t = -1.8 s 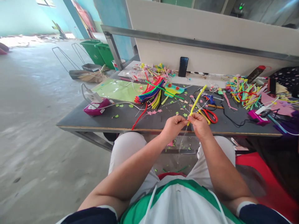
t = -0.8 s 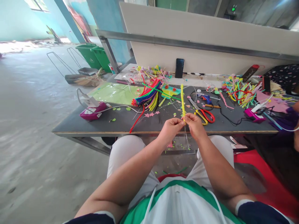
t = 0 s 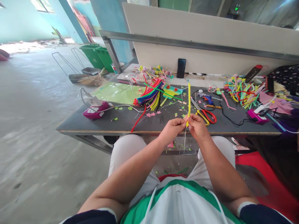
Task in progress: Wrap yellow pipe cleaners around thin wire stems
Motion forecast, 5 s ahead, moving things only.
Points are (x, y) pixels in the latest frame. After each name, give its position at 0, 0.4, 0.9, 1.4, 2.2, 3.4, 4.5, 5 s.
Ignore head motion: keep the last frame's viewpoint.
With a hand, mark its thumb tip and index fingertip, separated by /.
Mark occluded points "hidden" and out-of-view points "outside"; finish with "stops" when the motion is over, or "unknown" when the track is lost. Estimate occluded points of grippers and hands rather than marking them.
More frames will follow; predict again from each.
yellow pipe cleaner with thin wire stems: (190, 108) (191, 108) (184, 104) (193, 104) (196, 105) (192, 108) (190, 106) (190, 106)
left hand: (188, 124)/(184, 129) (191, 129)/(192, 131) (186, 121)/(184, 125) (186, 123)/(185, 126) (189, 127)/(185, 129) (188, 129)/(184, 131) (184, 125)/(184, 128) (187, 125)/(184, 128)

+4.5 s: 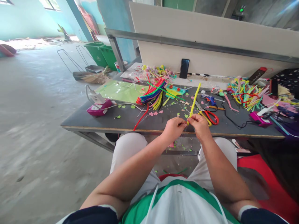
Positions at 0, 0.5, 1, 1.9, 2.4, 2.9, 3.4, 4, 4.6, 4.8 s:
yellow pipe cleaner with thin wire stems: (193, 106) (193, 106) (191, 106) (195, 105) (195, 104) (199, 105) (198, 106) (196, 105) (195, 109) (196, 111)

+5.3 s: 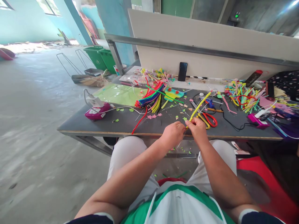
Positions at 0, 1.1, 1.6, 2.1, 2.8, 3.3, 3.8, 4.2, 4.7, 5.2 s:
yellow pipe cleaner with thin wire stems: (196, 111) (198, 116) (190, 111) (190, 108) (196, 109) (193, 108) (193, 111) (191, 111) (191, 111) (193, 113)
left hand: (185, 129)/(185, 131) (196, 137)/(195, 140) (189, 129)/(187, 133) (185, 129)/(186, 132) (192, 130)/(188, 135) (182, 127)/(184, 131) (187, 128)/(186, 131) (190, 129)/(187, 133) (185, 129)/(183, 132) (191, 130)/(187, 133)
right hand: (187, 121)/(191, 127) (198, 127)/(196, 132) (187, 120)/(190, 124) (188, 120)/(186, 123) (193, 120)/(190, 126) (185, 120)/(186, 123) (189, 119)/(188, 123) (190, 120)/(189, 125) (187, 119)/(187, 122) (192, 119)/(191, 124)

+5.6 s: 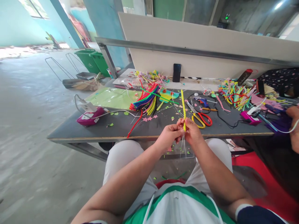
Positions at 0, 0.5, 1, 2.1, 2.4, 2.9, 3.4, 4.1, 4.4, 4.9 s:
yellow pipe cleaner with thin wire stems: (185, 112) (188, 110) (190, 111) (188, 111) (190, 112) (188, 111) (189, 113) (186, 113) (187, 112) (192, 114)
left hand: (185, 131)/(182, 134) (182, 129)/(181, 132) (186, 133)/(183, 135) (184, 129)/(180, 134) (186, 131)/(182, 135) (184, 129)/(182, 132) (185, 131)/(184, 135) (184, 129)/(181, 134) (185, 131)/(182, 133) (190, 136)/(187, 139)
right hand: (187, 118)/(183, 123) (182, 120)/(183, 124) (187, 122)/(185, 127) (182, 122)/(183, 126) (186, 123)/(186, 128) (183, 121)/(183, 124) (188, 120)/(186, 127) (182, 121)/(184, 126) (183, 122)/(185, 126) (192, 127)/(190, 132)

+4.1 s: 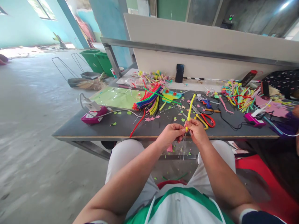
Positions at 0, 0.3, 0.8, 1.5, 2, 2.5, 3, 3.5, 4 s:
yellow pipe cleaner with thin wire stems: (189, 114) (190, 113) (196, 115) (190, 110) (195, 110) (193, 109) (191, 112) (189, 110) (190, 113)
left hand: (187, 130)/(184, 135) (188, 132)/(185, 133) (193, 137)/(190, 140) (185, 131)/(184, 133) (189, 134)/(185, 137) (182, 129)/(181, 132) (187, 132)/(183, 135) (184, 129)/(181, 131) (186, 132)/(184, 134)
right hand: (185, 122)/(187, 127) (186, 122)/(187, 127) (195, 128)/(193, 133) (185, 123)/(187, 126) (189, 125)/(188, 130) (182, 123)/(185, 126) (186, 124)/(187, 128) (184, 122)/(183, 124) (187, 123)/(187, 126)

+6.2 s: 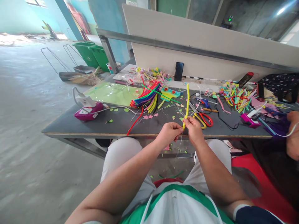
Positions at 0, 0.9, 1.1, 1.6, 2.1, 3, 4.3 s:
yellow pipe cleaner with thin wire stems: (187, 109) (192, 108) (193, 110) (188, 107) (191, 112) (191, 109) (194, 109)
right hand: (185, 119)/(183, 121) (186, 119)/(186, 123) (189, 119)/(188, 125) (185, 119)/(183, 120) (188, 120)/(188, 124) (182, 121)/(184, 124) (187, 120)/(186, 123)

